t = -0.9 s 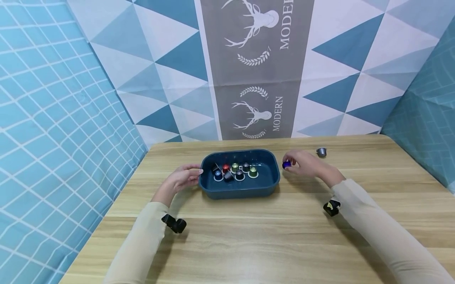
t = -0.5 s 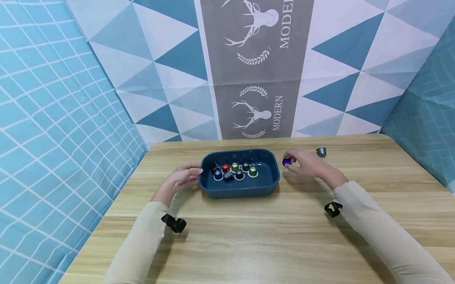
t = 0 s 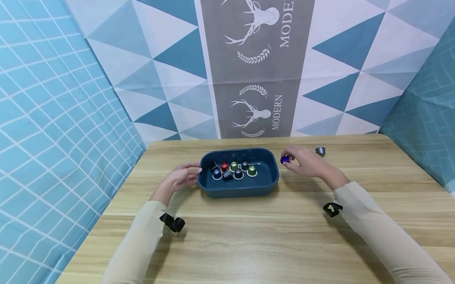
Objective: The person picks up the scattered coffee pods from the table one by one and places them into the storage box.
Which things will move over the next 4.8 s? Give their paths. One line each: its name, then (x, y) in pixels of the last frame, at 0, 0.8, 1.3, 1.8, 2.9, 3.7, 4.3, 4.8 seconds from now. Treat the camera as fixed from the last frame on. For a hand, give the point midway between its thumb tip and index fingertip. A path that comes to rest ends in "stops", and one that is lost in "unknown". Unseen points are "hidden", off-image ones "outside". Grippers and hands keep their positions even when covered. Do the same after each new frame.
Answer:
blue-purple coffee pod: (285, 159) (274, 156) (265, 154) (258, 152) (257, 184) hidden hidden hidden
right hand: (280, 163) (268, 158) (259, 156) (252, 155) (239, 163) (254, 155) (281, 146) (298, 142)

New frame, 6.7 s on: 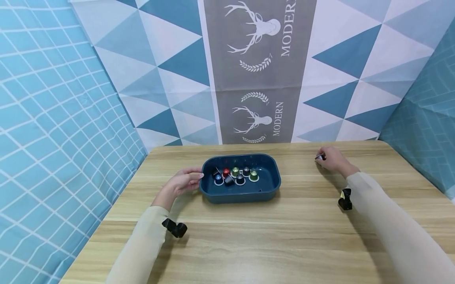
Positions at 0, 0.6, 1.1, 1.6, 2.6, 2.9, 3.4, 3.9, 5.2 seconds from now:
silver-gray coffee pod: (321, 157) (315, 159) (310, 160) (301, 160) (284, 163) (280, 165) (271, 167) (260, 163) (247, 176)
right hand: (315, 159) (310, 160) (302, 161) (294, 161) (276, 164) (272, 168) (265, 171) (256, 168) (243, 170)

